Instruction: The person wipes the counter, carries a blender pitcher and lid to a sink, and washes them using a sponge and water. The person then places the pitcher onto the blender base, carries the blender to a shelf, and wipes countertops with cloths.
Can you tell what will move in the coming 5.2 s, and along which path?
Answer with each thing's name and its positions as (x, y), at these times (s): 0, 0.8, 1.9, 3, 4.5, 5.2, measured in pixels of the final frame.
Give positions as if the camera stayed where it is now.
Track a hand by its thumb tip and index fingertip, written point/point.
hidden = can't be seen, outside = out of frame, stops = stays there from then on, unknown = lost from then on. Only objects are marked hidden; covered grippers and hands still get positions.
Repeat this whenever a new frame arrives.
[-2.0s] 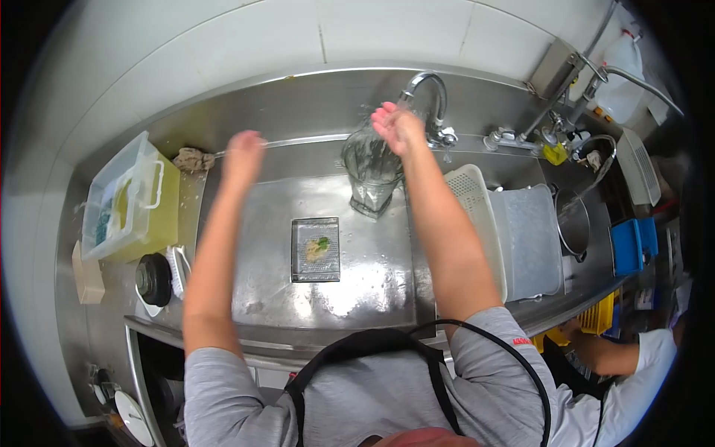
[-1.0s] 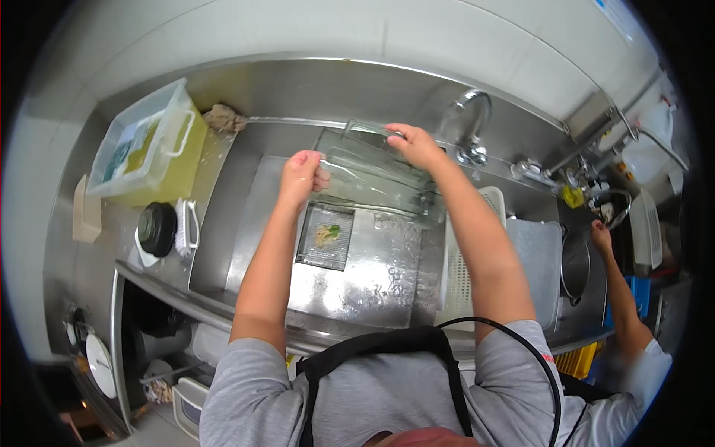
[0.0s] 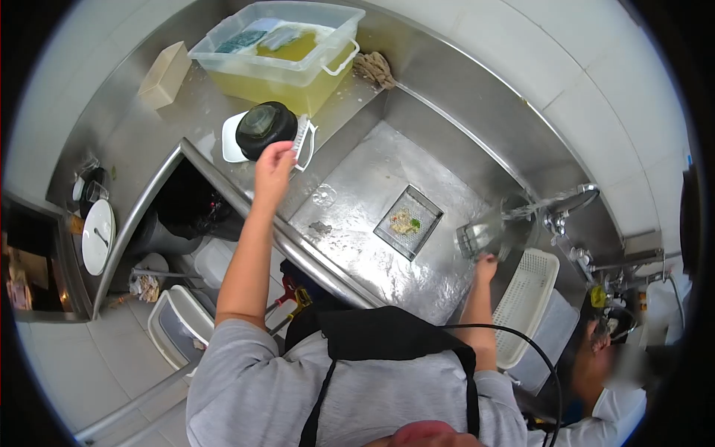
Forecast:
clear blender pitcher: (494, 231) (503, 219) (503, 214) (495, 225) (499, 229) (499, 229)
black blender lid: (266, 130) (266, 130) (266, 130) (266, 130) (489, 163) (549, 206)
left hand: (291, 152)/(292, 145) (280, 191)/(278, 186) (281, 189)/(277, 186) (271, 183)/(268, 178) (472, 136)/(480, 141) (539, 185)/(548, 205)
right hand: (485, 254)/(486, 255) (565, 189)/(556, 188) (496, 234)/(505, 237) (520, 207)/(523, 216) (561, 190)/(526, 187) (539, 230)/(543, 211)

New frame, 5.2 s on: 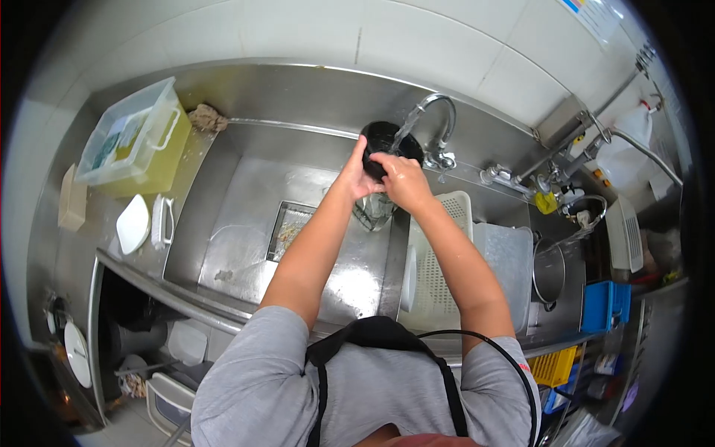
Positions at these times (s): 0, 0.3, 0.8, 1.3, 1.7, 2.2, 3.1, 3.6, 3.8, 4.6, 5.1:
clear blender pitcher: (377, 207) (377, 207) (377, 207) (380, 182) (336, 210) (374, 271) outside outside outside hidden hidden
black blender lid: (391, 149) (389, 152) (342, 137) (213, 175) (176, 190) (242, 175) (481, 429) outside outside outside hidden
left hand: (360, 136)/(392, 149) (374, 147)/(382, 150) (345, 164)/(320, 123) (220, 201)/(189, 174) (182, 215)/(158, 189) (233, 189)/(215, 162) (481, 437)/(500, 425) outside outside outside unknown
right hand: (387, 180)/(377, 159) (444, 171)/(457, 168) (447, 156)/(445, 158) (366, 202)/(372, 202) (326, 168)/(339, 153) (348, 235)/(352, 229) outside outside outside outside outside

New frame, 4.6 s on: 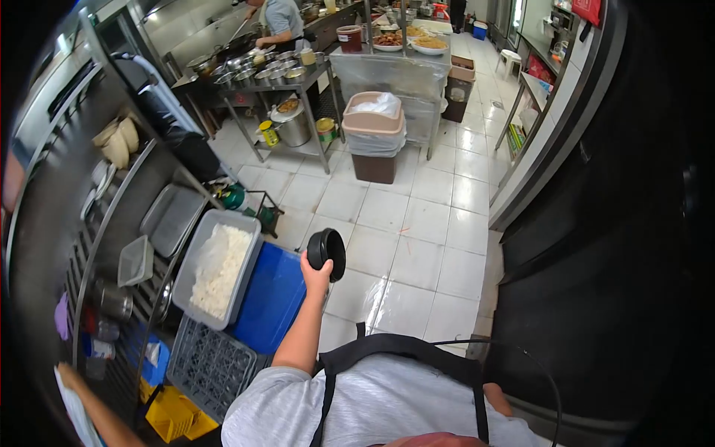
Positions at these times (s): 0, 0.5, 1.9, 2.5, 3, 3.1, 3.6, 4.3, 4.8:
clear blender pitcher: hidden hidden (494, 80) (500, 58) (509, 50) (512, 50) (531, 57) (575, 48) (589, 61)
black blender lid: (326, 255) (362, 156) (481, 61) (496, 48) (506, 44) (510, 43) (532, 54) (579, 42) (596, 57)
left hand: (329, 262)/(309, 251) (362, 158)/(344, 157) (474, 56)/(472, 62) (489, 42)/(489, 45) (499, 36)/(498, 37) (503, 36)/(504, 37) (529, 47)/(530, 50) (578, 36)/(580, 39) (597, 53)/(598, 56)
right hand: (489, 393)/(491, 391) (504, 257)/(506, 258) (502, 77)/(505, 81) (508, 58)/(509, 62) (516, 50)/(517, 54) (518, 50)/(519, 54) (537, 59)/(536, 60) (582, 45)/(581, 48) (595, 59)/(593, 61)

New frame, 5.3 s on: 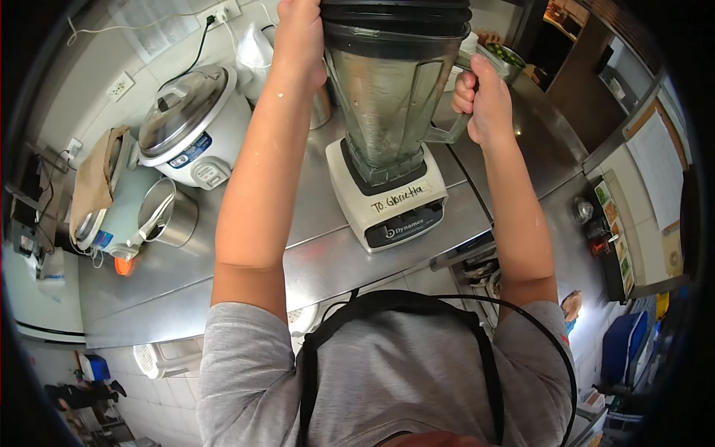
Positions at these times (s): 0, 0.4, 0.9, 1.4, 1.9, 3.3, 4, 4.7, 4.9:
pink cloth: (572, 304) (572, 304) (572, 304) (566, 214) (451, 188) (300, 203) (331, 143) (329, 183) (357, 237)
left hand: outside (308, 157)/(304, 164) (287, 187)/(291, 186) (316, 154)/(313, 140) (336, 161)/(339, 152) (304, 213)/(317, 192) (329, 148)/(336, 144) (326, 184)/(326, 174) (348, 234)/(356, 235)
right hand: (476, 55)/(474, 83) (461, 126)/(441, 137) (561, 213)/(570, 211) (568, 208)/(567, 201) (445, 184)/(441, 177) (317, 220)/(314, 203) (416, 193)/(436, 172) (415, 194)/(435, 174) (385, 254)/(393, 231)

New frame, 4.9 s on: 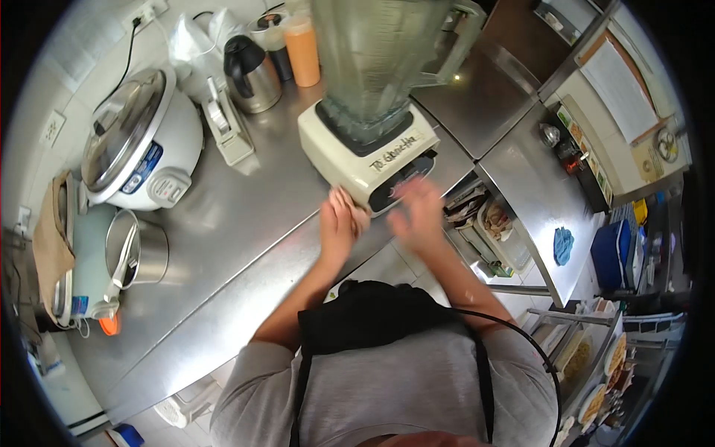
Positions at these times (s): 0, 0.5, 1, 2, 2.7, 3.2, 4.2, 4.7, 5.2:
clear blender pitcher: (374, 61) (374, 61) (374, 61) (387, 40) (615, 129) (665, 274) (675, 267) (676, 235) (675, 221)
white blender base: (371, 154) (371, 154) (371, 154) (378, 156) (515, 207) (578, 314) (633, 287) (645, 249) (652, 233)
pink cloth: (351, 207) (436, 164) (554, 174) (553, 195) (553, 195) (553, 195) (553, 195) hidden hidden
left hand: (341, 206)/(348, 206) (335, 204)/(345, 199) (319, 185)/(324, 186) (316, 145)/(334, 133) (502, 152)/(508, 153) unknown
right hand: (394, 214)/(398, 187) (425, 179)/(431, 170) (554, 188)/(555, 175) (417, 118)/(393, 128) (550, 202)/(527, 190) (607, 324)/(599, 309) (640, 298)/(637, 288) (652, 261)/(650, 252) (658, 244)/(655, 236)

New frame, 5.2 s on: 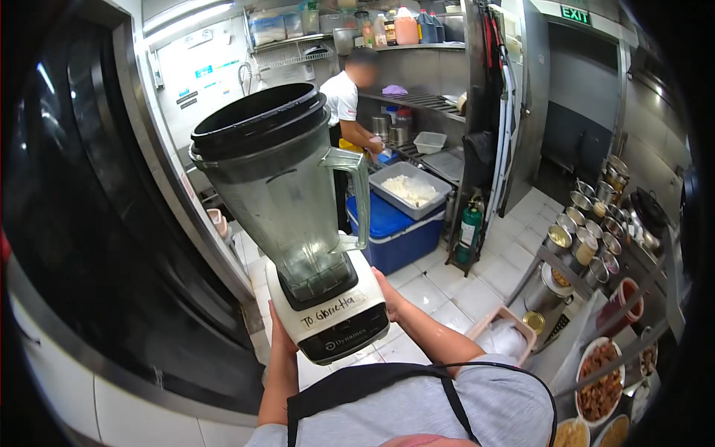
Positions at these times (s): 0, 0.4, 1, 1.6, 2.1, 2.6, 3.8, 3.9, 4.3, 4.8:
clear blender pitcher: (293, 210) (308, 154) (335, 110) (337, 87) (337, 81) (333, 75) hidden hidden hidden hidden
black blender lid: (259, 117) (299, 91) (331, 65) hidden hidden hidden hidden hidden hidden hidden
white blender base: (330, 310) (322, 222) (336, 160) (338, 128) (337, 119) (338, 97) hidden hidden hidden hidden
left hand: (268, 299)/(294, 287) (282, 209)/(303, 209) (306, 152)/(321, 154) (313, 121)/(325, 123) (315, 113)/(326, 116) (317, 98)/(328, 102) (320, 200)/(319, 202) (323, 191)/(321, 193) (314, 209)/(313, 210) (316, 208)/(313, 209)
right hand: (371, 267)/(344, 278) (355, 198)/(337, 205) (359, 146)/(347, 151) (357, 118)/(347, 122) (354, 108)/(345, 112) (355, 85)/(348, 91) (378, 227)/(379, 236) (371, 231)/(373, 240) (362, 226)/(365, 234) (370, 242)/(373, 250)

